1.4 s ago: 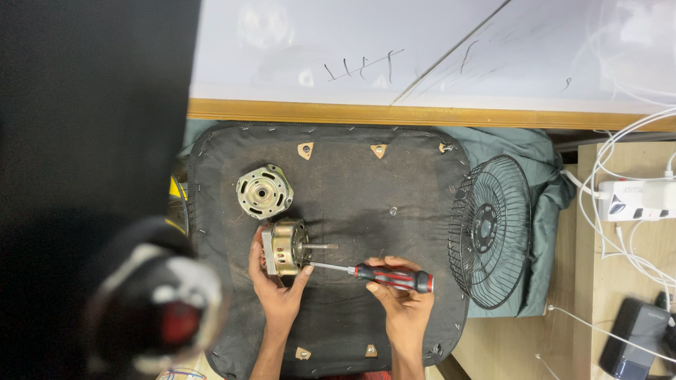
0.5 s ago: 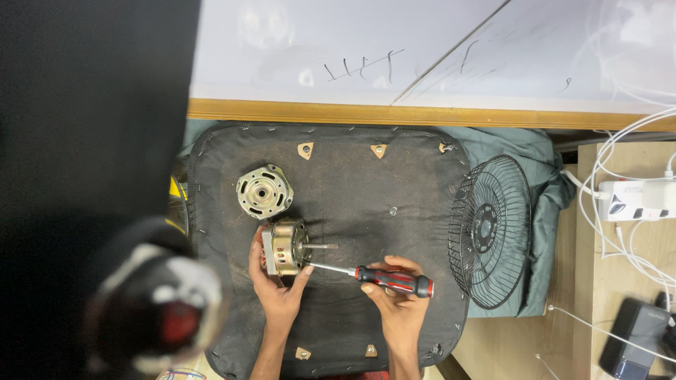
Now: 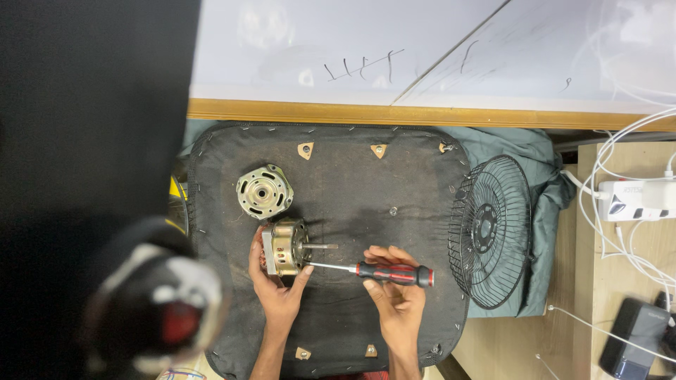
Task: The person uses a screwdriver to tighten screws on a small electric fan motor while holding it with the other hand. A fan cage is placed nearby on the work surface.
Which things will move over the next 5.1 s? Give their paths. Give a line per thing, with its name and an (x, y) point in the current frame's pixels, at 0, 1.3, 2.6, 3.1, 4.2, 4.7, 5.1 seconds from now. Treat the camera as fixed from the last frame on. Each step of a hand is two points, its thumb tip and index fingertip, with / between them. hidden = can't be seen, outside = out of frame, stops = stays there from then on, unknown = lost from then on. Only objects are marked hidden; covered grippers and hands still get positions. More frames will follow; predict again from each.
left hand: (309, 267)/(257, 240) (309, 266)/(258, 239) (309, 266)/(257, 239) (309, 267)/(257, 239) (309, 267)/(258, 240) (278, 270)/(255, 241) (282, 268)/(256, 240)

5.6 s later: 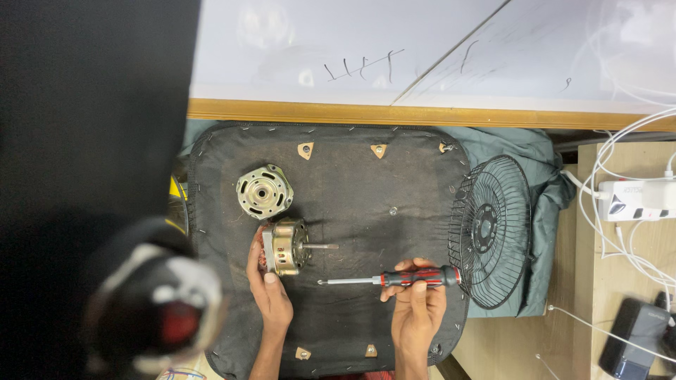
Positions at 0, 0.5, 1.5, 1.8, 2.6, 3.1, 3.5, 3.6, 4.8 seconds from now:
brass fan motor with shaft: (285, 248) (285, 247) (285, 247) (285, 247) (284, 247) (286, 249) (285, 254) (285, 254) (305, 260)
red and black screwdriver: (393, 279) (366, 279) (354, 278) (354, 280) (353, 282) (388, 276) (380, 282) (380, 291) (364, 278)
left hand: (269, 272)/(257, 239) (270, 273)/(258, 239) (280, 271)/(258, 240) (279, 269)/(257, 239) (280, 268)/(259, 238) (311, 259)/(258, 236) (307, 265)/(260, 240) (307, 264)/(260, 240) (328, 291)/(278, 267)
right hand: (422, 282)/(418, 262) (389, 289)/(387, 266) (361, 288)/(373, 264) (360, 296)/(377, 269) (358, 298)/(375, 271) (413, 266)/(405, 258) (402, 266)/(393, 264) (399, 266)/(388, 268) (350, 269)/(358, 254)

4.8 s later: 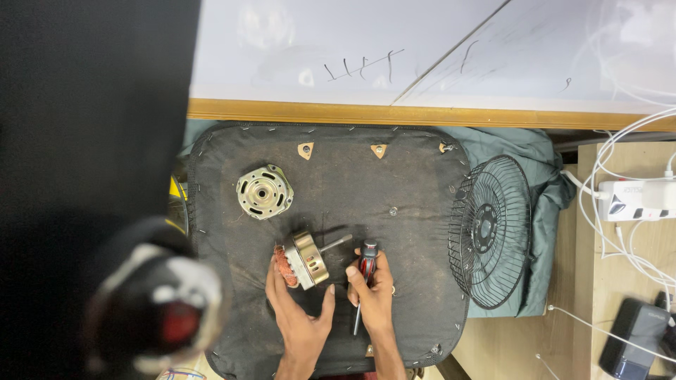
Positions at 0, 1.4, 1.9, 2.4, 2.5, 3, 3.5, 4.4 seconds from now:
brass fan motor with shaft: (305, 260) (318, 260) (330, 247) (334, 257) (335, 258) (312, 253) stops
red and black screwdriver: (364, 278) (357, 279) (371, 265) (404, 296) (409, 305) (403, 302) (410, 297) (397, 287)
left hand: (328, 290)/(278, 267) (332, 282)/(294, 252) (337, 267)/(309, 242) (341, 271)/(312, 240) (341, 272)/(315, 239) (337, 266)/(286, 244) stops
right hand: (350, 269)/(358, 253) (326, 285)/(344, 258) (347, 265)/(363, 244) (390, 298)/(405, 281) (400, 314)/(414, 291) (446, 329)/(433, 296) (461, 325)/(445, 291) (403, 303)/(424, 282)

